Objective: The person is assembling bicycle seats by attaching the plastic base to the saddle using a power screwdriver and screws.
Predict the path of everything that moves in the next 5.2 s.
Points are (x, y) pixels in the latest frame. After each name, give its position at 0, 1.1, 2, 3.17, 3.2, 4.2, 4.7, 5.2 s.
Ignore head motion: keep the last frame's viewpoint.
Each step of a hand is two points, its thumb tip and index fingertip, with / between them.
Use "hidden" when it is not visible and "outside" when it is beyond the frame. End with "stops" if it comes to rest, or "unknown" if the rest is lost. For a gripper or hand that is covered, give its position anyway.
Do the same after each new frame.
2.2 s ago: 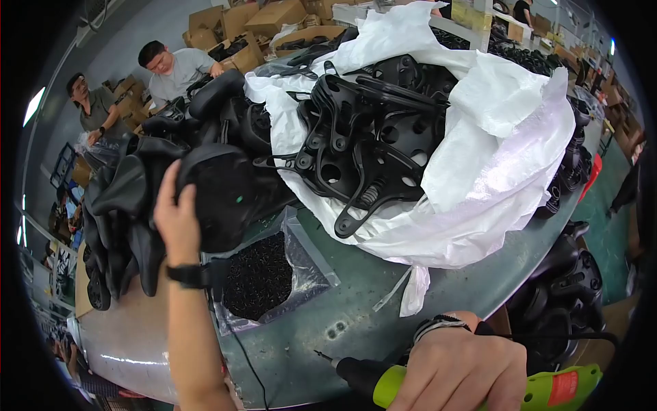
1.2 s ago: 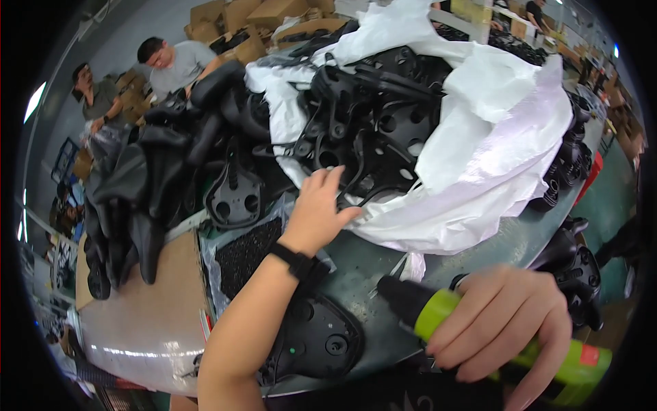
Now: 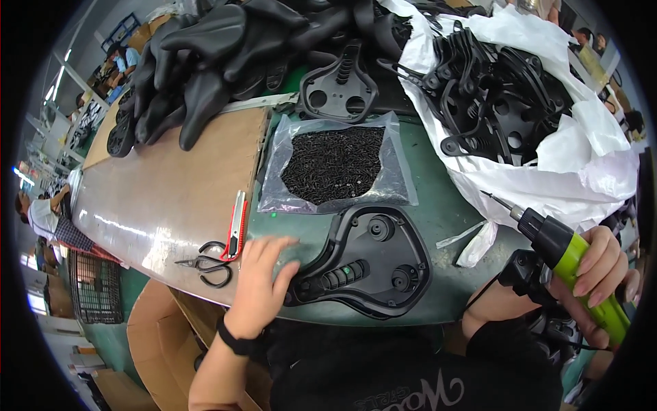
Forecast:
green power screwdriver: (575, 262) (576, 249) (574, 251) (468, 235) (462, 238) (342, 229) (343, 214) (331, 261)
black padded bicycle saddle: (359, 272) (366, 270) (356, 269) (410, 287) (409, 288) (402, 291) (397, 290) (396, 291)
black plastic saddle base: (361, 262) (362, 262) (352, 263) (402, 283) (401, 284) (391, 287) stops
left hand: (296, 267)/(294, 241) (324, 264)/(316, 244) (319, 291)/(316, 259) (347, 270)/(356, 247) (344, 269)/(352, 246) (337, 268)/(356, 256) (338, 259)/(356, 256) (342, 264)/(356, 259)
right hand: (583, 354)/(619, 295) (587, 339)/(621, 270) (590, 340)/(618, 276) (525, 283)/(449, 200) (523, 289)/(446, 205) (349, 304)/(310, 221) (370, 232)/(331, 203) (342, 330)/(294, 268)

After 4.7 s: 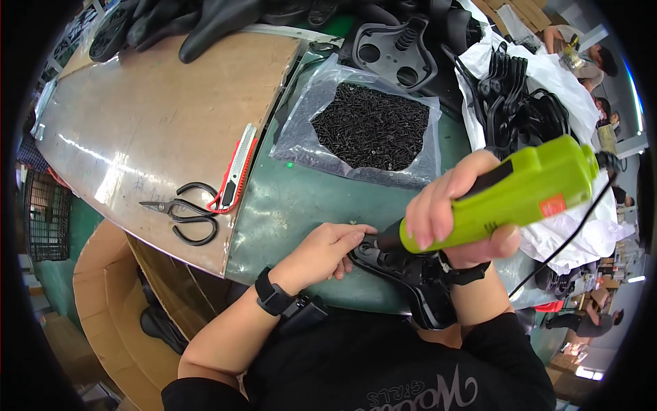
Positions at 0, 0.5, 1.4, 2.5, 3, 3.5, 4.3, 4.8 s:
green power screwdriver: (483, 206) (481, 257) (538, 288) (512, 270) (504, 272) (519, 313) (552, 320) (561, 303)
black padded bicycle saddle: (413, 277) (411, 279) (414, 283) (438, 263) (438, 263) (438, 263) (438, 263) (418, 269)
black plastic saddle base: (413, 272) (411, 274) (415, 278) (440, 260) (440, 260) (440, 260) (440, 260) (421, 265)
left hand: (360, 234)/(373, 233) (361, 239)/(374, 236) (361, 240)/(367, 233) (351, 150)/(351, 140) (390, 161)/(391, 172) (437, 261)/(432, 261) (447, 259)/(441, 275) (435, 274)/(439, 271)
right hand: (521, 235)/(455, 184) (467, 331)/(422, 258) (568, 346)/(557, 305) (493, 304)/(503, 267) (485, 307)/(504, 260) (498, 332)/(508, 283) (557, 359)/(567, 324) (550, 342)/(563, 290)

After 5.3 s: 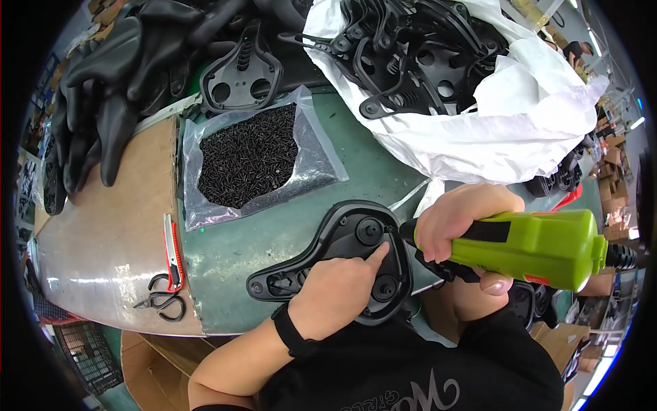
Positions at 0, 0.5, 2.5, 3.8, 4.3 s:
green power screwdriver: (503, 245) (488, 216) (494, 228) (490, 279) (498, 279)
black padded bicycle saddle: (347, 264) (347, 265) (331, 286) (333, 280) (342, 283)
black plastic saddle base: (349, 259) (348, 260) (335, 285) (336, 279) (345, 283)
left hand: (356, 281)/(382, 243) (362, 280)/(387, 239) (363, 285)/(360, 275) (367, 282)/(361, 273) (366, 271)/(365, 262)
right hand: (497, 304)/(455, 231) (479, 285)/(438, 219) (556, 198)/(539, 193) (537, 300)/(531, 269) (529, 329)/(538, 252)

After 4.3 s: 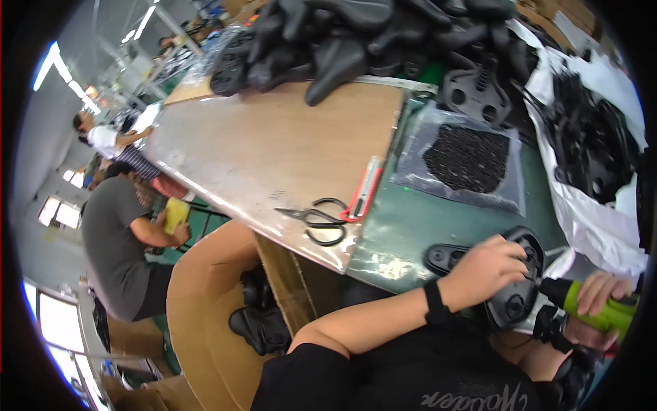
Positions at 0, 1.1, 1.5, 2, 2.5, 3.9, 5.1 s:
green power screwdriver: (593, 305) (579, 337) (569, 335) hidden hidden (601, 253) (600, 249)
left hand: (518, 277)/(520, 270) (505, 290)/(499, 283) (506, 283)/(506, 278) (517, 274)/(513, 277) (516, 270)/(511, 280) (454, 186)/(450, 181) (503, 282)/(507, 277)
right hand: (596, 347)/(616, 295) (554, 373)/(567, 325) (567, 343)/(553, 324) unknown

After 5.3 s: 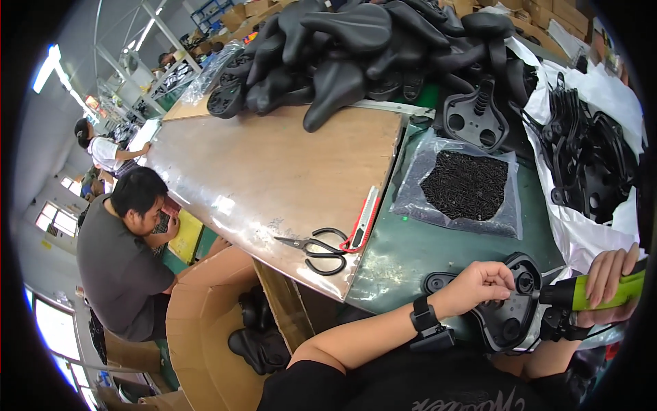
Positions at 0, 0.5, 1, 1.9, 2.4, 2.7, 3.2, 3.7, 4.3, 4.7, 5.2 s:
green power screwdriver: (601, 290) (592, 291) (593, 321) (570, 368) (551, 378) (550, 379) (541, 383) (554, 362) (549, 377) (554, 381) (560, 380)
left hand: (507, 296)/(511, 290) (507, 302)/(511, 294) (507, 316)/(511, 307) (500, 303)/(498, 302) (502, 298)/(500, 298) (501, 298)/(500, 301) (507, 309)/(503, 307) (505, 312)/(497, 305) (505, 323)/(501, 312) (500, 318)/(494, 311) (498, 321)/(494, 314)
right hand: (619, 312)/(622, 273) (626, 290)/(618, 264) unknown

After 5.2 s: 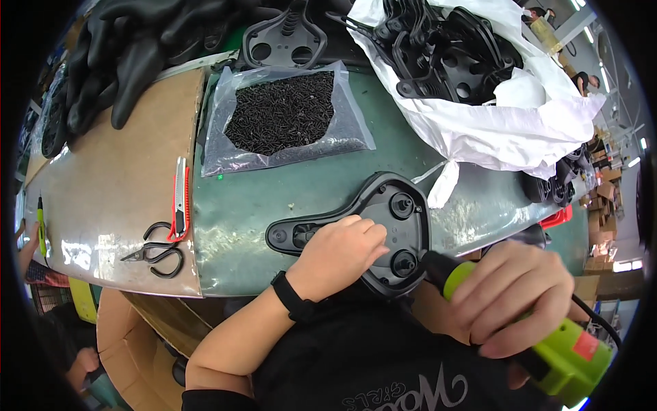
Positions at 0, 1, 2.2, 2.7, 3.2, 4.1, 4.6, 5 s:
green power screwdriver: (513, 319) (501, 206) (481, 198) (510, 175) (530, 156) (552, 148) (542, 143) (568, 169)
black padded bicycle saddle: (370, 236) (370, 236) (370, 236) (371, 236) (92, 345) hidden hidden hidden
black padded bicycle saddle: outside outside outside outside outside outside outside (283, 6)
left hand: (384, 251)/(375, 244) (355, 210)/(360, 233) (375, 193)/(374, 214) (345, 269)/(340, 197) (135, 360)/(133, 339) (253, 3)/outside outside outside
right hand: (508, 356)/(489, 347) (577, 222)/(543, 168) (535, 242)/(528, 189) unknown

